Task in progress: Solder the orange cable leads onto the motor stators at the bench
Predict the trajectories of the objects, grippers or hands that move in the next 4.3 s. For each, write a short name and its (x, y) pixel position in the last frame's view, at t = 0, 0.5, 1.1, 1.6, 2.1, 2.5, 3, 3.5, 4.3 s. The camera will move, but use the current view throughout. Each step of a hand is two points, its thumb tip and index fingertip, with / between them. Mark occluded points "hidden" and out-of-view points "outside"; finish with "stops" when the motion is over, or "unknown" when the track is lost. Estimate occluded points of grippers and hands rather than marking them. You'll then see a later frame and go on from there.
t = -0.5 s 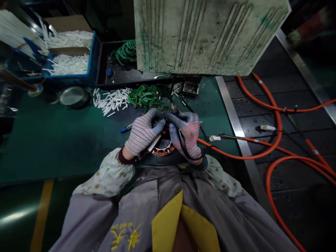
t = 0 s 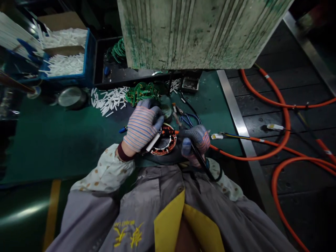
black corded soldering iron: (188, 141) (187, 144) (193, 141) (189, 143) (188, 142) (191, 140) (178, 126) (177, 125) (186, 142)
right hand: (178, 137)/(174, 132) (181, 143)/(174, 140) (187, 139)/(179, 136) (182, 143)/(173, 139) (182, 141)/(174, 139) (187, 138)/(179, 137) (173, 119)/(166, 113) (172, 120)/(167, 116) (180, 143)/(172, 139)

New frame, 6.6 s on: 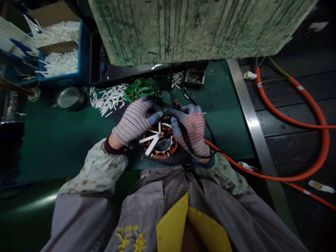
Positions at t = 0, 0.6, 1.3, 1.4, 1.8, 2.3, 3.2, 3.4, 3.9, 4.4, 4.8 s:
black corded soldering iron: (178, 122) (178, 122) (190, 144) (189, 144) (191, 144) (191, 144) (191, 141) (191, 140) (190, 140) (190, 140) (220, 107)
right hand: (172, 118)/(167, 111) (170, 117)/(166, 110) (181, 144)/(175, 141) (179, 145)/(174, 141) (179, 144)/(173, 139) (179, 144)/(173, 140) (184, 141)/(177, 138) (182, 139)/(175, 135) (182, 139)/(174, 134) (182, 139)/(174, 134) (212, 109)/(205, 102)

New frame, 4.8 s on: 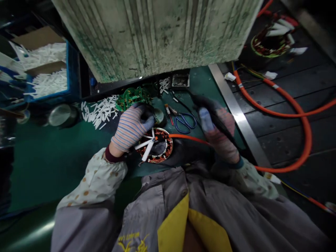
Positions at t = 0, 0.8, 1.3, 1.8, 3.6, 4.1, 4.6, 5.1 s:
black corded soldering iron: (206, 107) (182, 81) stops
copper-wound motor stator with orange cable: hidden hidden hidden hidden (237, 38) (220, 83) (199, 142) (158, 162)
left hand: (151, 117)/(150, 117) (128, 120)/(130, 118) (134, 138)/(140, 131) (113, 123)/(112, 116) unknown
right hand: (199, 110)/(192, 104) (158, 129)/(160, 123) (171, 128)/(170, 119) unknown

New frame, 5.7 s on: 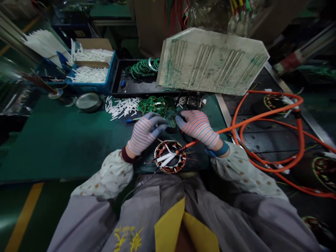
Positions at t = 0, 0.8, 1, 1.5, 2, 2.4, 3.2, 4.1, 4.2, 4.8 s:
copper-wound motor stator with orange cable: (170, 157) (174, 156) (174, 156) (173, 156) (177, 157) (177, 155) (180, 156) (179, 153) (177, 153) (169, 145)
short white insulating sleeve: hidden hidden hidden hidden hidden (169, 123) (177, 129) (178, 129) (180, 132) hidden
left hand: (167, 123)/(168, 121) (176, 156)/(170, 150) (177, 158)/(170, 153) (180, 143)/(173, 147) (181, 129)/(177, 132) (175, 124)/(172, 123) (188, 131)/(176, 131) (190, 132)/(176, 133) (191, 135)/(178, 135) (170, 136)/(167, 133)
right hand: (173, 116)/(176, 122) (196, 147)/(200, 143) (197, 163)/(196, 171) (197, 149)/(197, 144) (178, 138)/(172, 139) (178, 134)/(177, 137) (181, 138)/(177, 141) (176, 143)/(172, 143) (176, 145)/(173, 145) (177, 142)/(176, 131)

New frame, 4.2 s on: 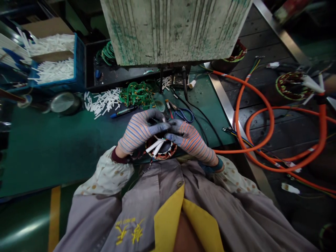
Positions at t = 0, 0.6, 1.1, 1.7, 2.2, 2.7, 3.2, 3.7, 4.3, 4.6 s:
black corded soldering iron: (184, 76) (184, 76) (184, 76) (184, 76) (184, 76) (178, 98) (171, 122) (170, 117) (184, 136) (181, 137)
copper-wound motor stator with orange cable: (162, 143) (156, 136) (155, 136) (153, 136) (153, 135) (153, 137) (152, 137) (154, 137) stops
left hand: (173, 122)/(163, 123) (156, 125)/(154, 123) (152, 107)/(154, 104) (151, 109)/(155, 104) (150, 107)/(153, 102) (158, 119)/(157, 119) (158, 118)/(156, 118) (158, 115)/(157, 115) (155, 116)/(153, 116) (155, 117)/(151, 115)
right hand: (162, 134)/(161, 134) (167, 130)/(164, 118) (169, 113)/(168, 110) (169, 119)/(164, 112) (173, 110)/(170, 106) unknown

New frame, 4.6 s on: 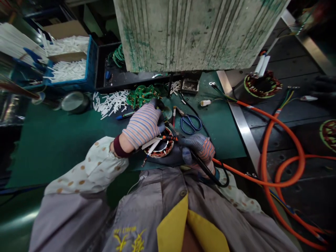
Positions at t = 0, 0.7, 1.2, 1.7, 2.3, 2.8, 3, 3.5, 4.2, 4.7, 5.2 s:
black corded soldering iron: (188, 147) (191, 146) (193, 145) (179, 125) (189, 146) (187, 145) (188, 145) (177, 123) (187, 139) (187, 145) (180, 126)
right hand: (182, 147)/(177, 144) (183, 146)/(177, 142) (185, 144)/(179, 139) (174, 124)/(168, 117) (183, 144)/(177, 142) (181, 145)/(176, 143) (181, 145)/(175, 143) (170, 122)/(165, 114) (177, 135)/(172, 131) (178, 144)/(174, 141) (173, 123)/(167, 115)

